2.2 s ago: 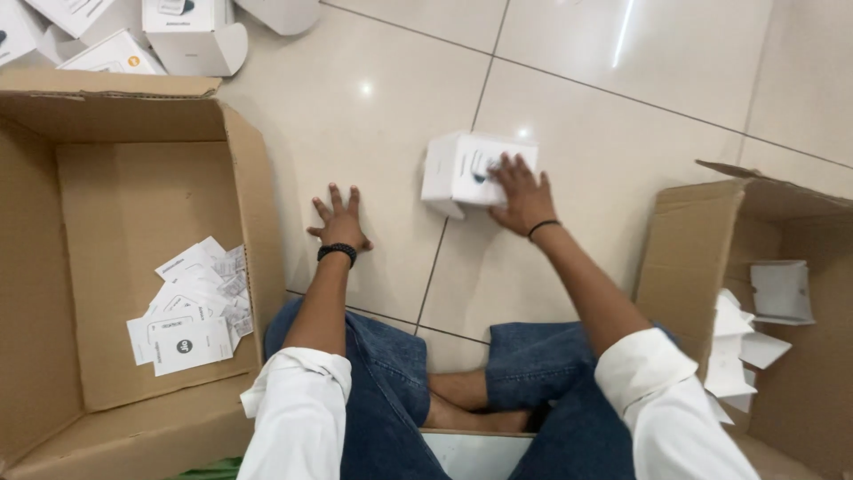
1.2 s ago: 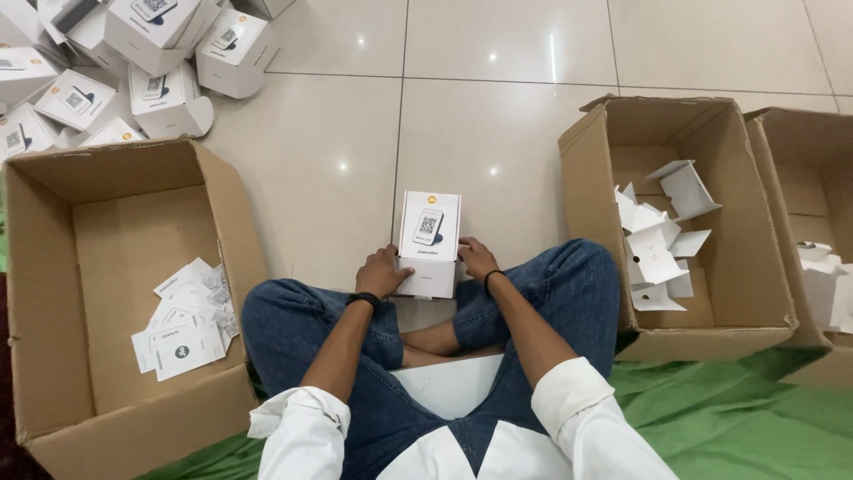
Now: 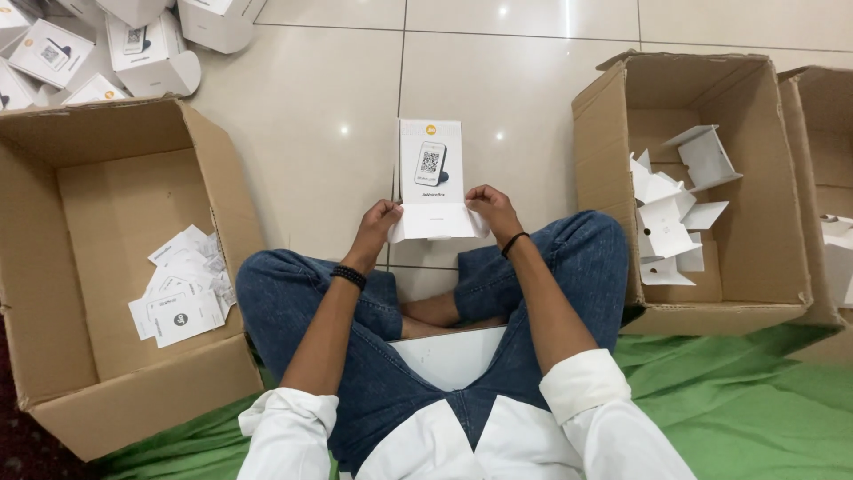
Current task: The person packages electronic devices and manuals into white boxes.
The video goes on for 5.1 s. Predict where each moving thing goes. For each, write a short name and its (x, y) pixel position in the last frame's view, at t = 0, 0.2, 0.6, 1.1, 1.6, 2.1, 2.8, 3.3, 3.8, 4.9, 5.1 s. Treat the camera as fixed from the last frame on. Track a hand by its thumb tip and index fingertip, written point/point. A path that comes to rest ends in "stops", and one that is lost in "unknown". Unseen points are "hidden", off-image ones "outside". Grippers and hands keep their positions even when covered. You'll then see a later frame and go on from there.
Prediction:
white product box: (432, 180) (429, 202) (431, 209) (414, 217) (413, 221) (412, 221) (412, 218) (412, 229) (442, 217) (413, 222) (415, 224)
white cardboard insert with round hole: hidden hidden (418, 225) (418, 225) (418, 225) (406, 235) (409, 232) (418, 207) (733, 183) (706, 205) (706, 205)
white folded cardboard insert with slot: hidden hidden hidden hidden hidden hidden hidden hidden (448, 226) (415, 225) (414, 220)
left hand: (400, 206)/(401, 214) (400, 208)/(405, 220) (360, 185)/(395, 182) (319, 177)/(331, 153) (396, 231)/(385, 193) (388, 222)/(377, 198) (387, 217)/(379, 202) (380, 191)/(379, 186) (634, 199)/(633, 181) (386, 215)/(383, 209) (388, 208)/(384, 202)
right hand: (468, 202)/(466, 200) (471, 196)/(468, 199) (499, 183)/(490, 173) (446, 250)/(453, 226) (438, 241)/(451, 192) (423, 253)/(415, 209) (429, 248)/(411, 201) (436, 236)/(433, 182) (723, 193)/(738, 185) (416, 251)/(414, 248) (414, 234)/(410, 228)

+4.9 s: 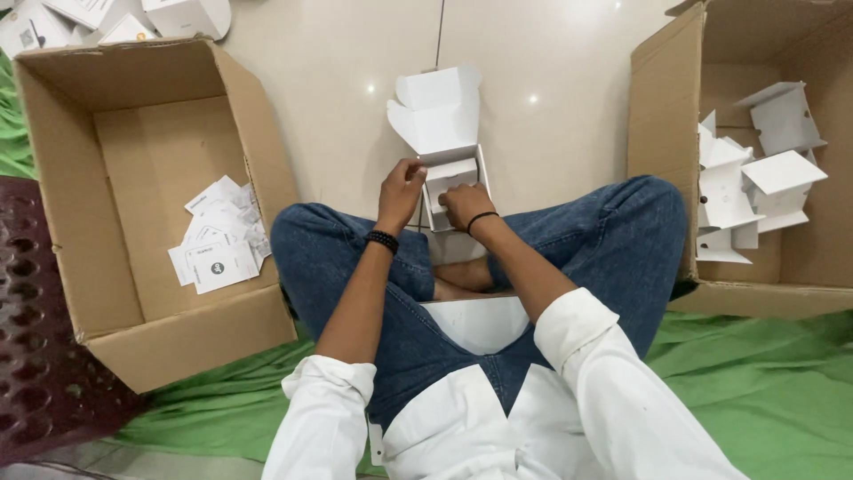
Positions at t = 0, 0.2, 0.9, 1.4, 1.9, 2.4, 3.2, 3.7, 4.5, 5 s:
white product box: (452, 180) (454, 182) (484, 195) (484, 195) (484, 195) (456, 195) (458, 200) stops
white folded cardboard insert with slot: (452, 184) (453, 178) outside outside hidden hidden hidden hidden hidden hidden
bunch of white paper manuals: hidden hidden (477, 210) (477, 210) (477, 210) (445, 231) (449, 230) (448, 229) (463, 182) (455, 164)
left hand: (423, 171)/(419, 165) (426, 164)/(421, 158) (839, 225)/outside (720, 179)/(739, 143) (448, 154)/(447, 143) (442, 188)/(435, 172) (445, 191)/(438, 175) (444, 192)/(438, 176) (446, 169)/(446, 162) (445, 173)/(441, 165)
right hand: (450, 212)/(448, 209) (451, 193)/(447, 186) outside (815, 184)/(818, 172) (485, 201)/(476, 173) (460, 220)/(445, 192) (463, 227)/(450, 195) (461, 225)/(449, 192) (469, 191)/(474, 168) (464, 162)/(470, 145)

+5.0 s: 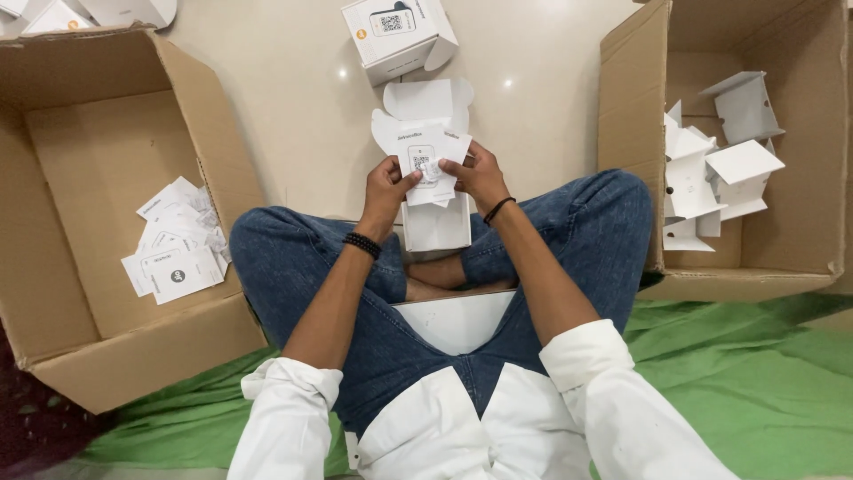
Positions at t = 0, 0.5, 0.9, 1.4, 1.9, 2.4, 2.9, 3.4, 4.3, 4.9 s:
white product box: (436, 213) (436, 213) (436, 213) (436, 213) (436, 213) (436, 213) (436, 213) (426, 197) (440, 179) (440, 194)
bunch of white paper manuals: (431, 164) (393, 154) (405, 155) (439, 153) (413, 148) (197, 189) (207, 241) stops
left hand: (421, 174)/(417, 165) (398, 163)/(395, 156) (406, 166)/(400, 153) (407, 177)/(407, 148) (406, 155)/(400, 146) (202, 198)/(163, 189) (182, 220)/(125, 209) (392, 150)/(373, 138) (408, 170)/(404, 141) (395, 161)/(401, 172)
right hand: (440, 163)/(446, 143) (464, 141)/(467, 132) (480, 135)/(473, 135) (452, 154)/(447, 147) (417, 155)/(415, 142) (198, 197)/(192, 179) (299, 189)/(293, 173) (464, 158)/(471, 137) (471, 162)/(467, 135) (474, 154)/(468, 165)

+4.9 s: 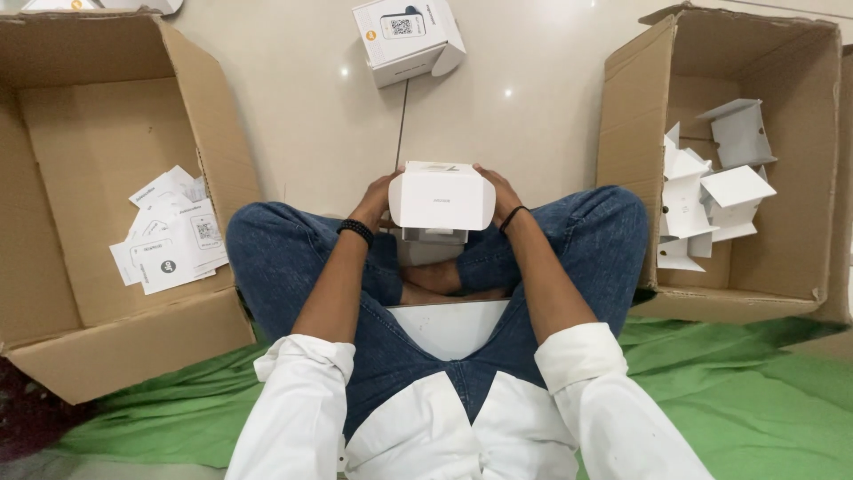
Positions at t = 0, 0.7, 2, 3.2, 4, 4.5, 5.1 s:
white product box: (441, 201) (432, 197) (403, 156) hidden hidden hidden hidden
white product box: (407, 40) (407, 40) (407, 40) (407, 40) (421, 72) (442, 141) (460, 171)
left hand: (399, 165)/(403, 176) (400, 157)/(404, 158) (386, 145)/(364, 114) (357, 195)/(330, 141) (361, 183)/(331, 129) (374, 180)/(357, 165) (432, 208)/(421, 189)
right hand: (477, 163)/(470, 174) (461, 173)/(467, 159) (488, 133)/(490, 111) outside (420, 109)/(431, 68) (445, 194)/(461, 155) (473, 178)/(493, 163)

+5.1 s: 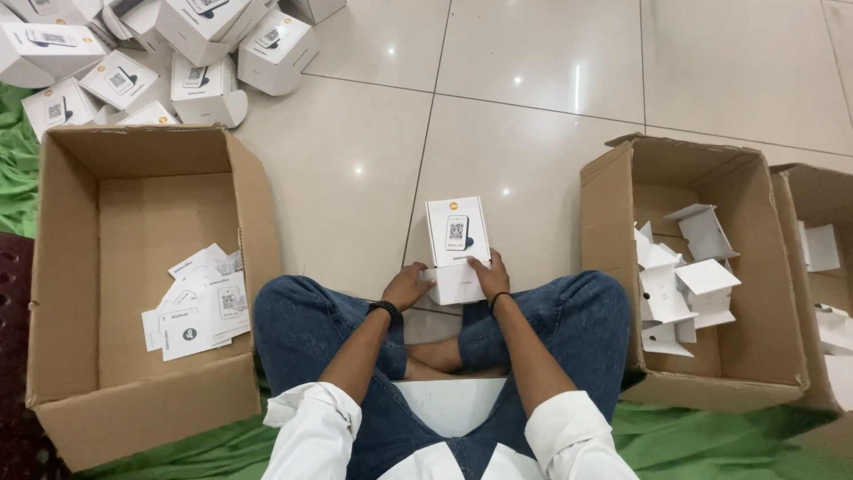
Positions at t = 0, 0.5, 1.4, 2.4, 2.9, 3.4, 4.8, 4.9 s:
white product box: (457, 248) (445, 242) (451, 249) (459, 270) (451, 261) (451, 261) (470, 254) (470, 254)
white cardboard insert with round hole: hidden hidden (456, 266) (456, 266) (456, 266) (451, 266) (735, 219) (681, 209)
left hand: (434, 282)/(424, 266) (409, 249)/(415, 262) (440, 280)/(429, 241) (425, 296)/(426, 301) (430, 300)/(433, 297) (432, 271)/(424, 256) (609, 274)/(615, 240) (593, 272)/(599, 240)
right hand: (470, 256)/(487, 244) (482, 238)/(480, 254) (479, 244)/(487, 212) (492, 235)/(535, 199) (490, 241)/(491, 232) (471, 259)/(478, 250) (778, 253)/(749, 237) (762, 244)/(748, 230)

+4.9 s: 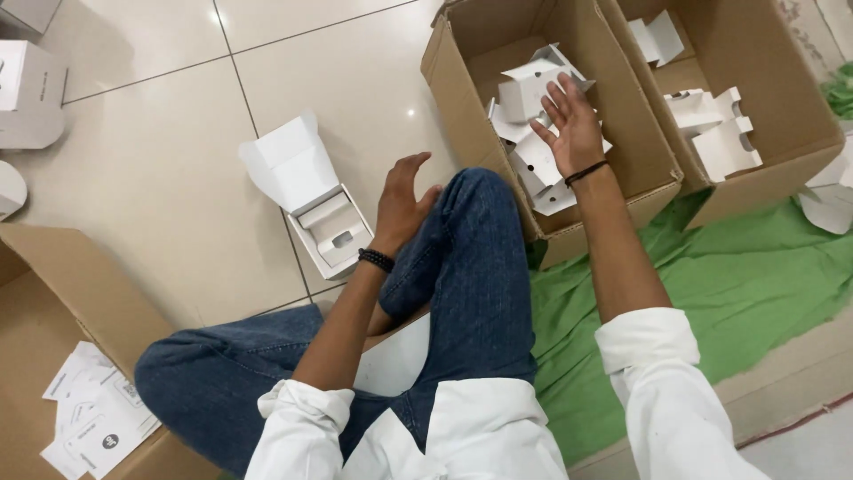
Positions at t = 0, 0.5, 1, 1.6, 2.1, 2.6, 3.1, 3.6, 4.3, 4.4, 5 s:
white product box: (325, 224) (325, 224) (322, 235) (314, 230) (324, 237) (324, 237) (324, 237) (307, 252) (322, 244) (324, 242) (294, 274)
white folded cardboard insert with slot: (335, 232) (335, 232) (327, 234) (313, 230) (352, 161) (697, 95) (730, 48) hidden hidden hidden hidden
bunch of white paper manuals: hidden hidden hidden hidden hidden (347, 252) (347, 252) (318, 266) (327, 263) (323, 261) (309, 217)
left hand: (438, 189)/(427, 154) (302, 252)/(285, 233) (298, 260)/(275, 241) (298, 258)/(277, 241) (349, 184)/(333, 164) (532, 176)/(528, 146) (436, 183)/(428, 173) (346, 293)/(351, 288) (354, 289)/(356, 289) (355, 288)/(357, 289) (289, 244)/(272, 232)
right hand: (575, 85)/(565, 74) (335, 231)/(328, 211) (332, 254)/(328, 250) (325, 253)/(325, 248) (373, 191)/(368, 175) (693, 97)/(695, 96) (496, 136)/(492, 118) (338, 262)/(327, 250) (341, 253)/(333, 239) (344, 257)/(331, 240) (345, 223)/(348, 212)

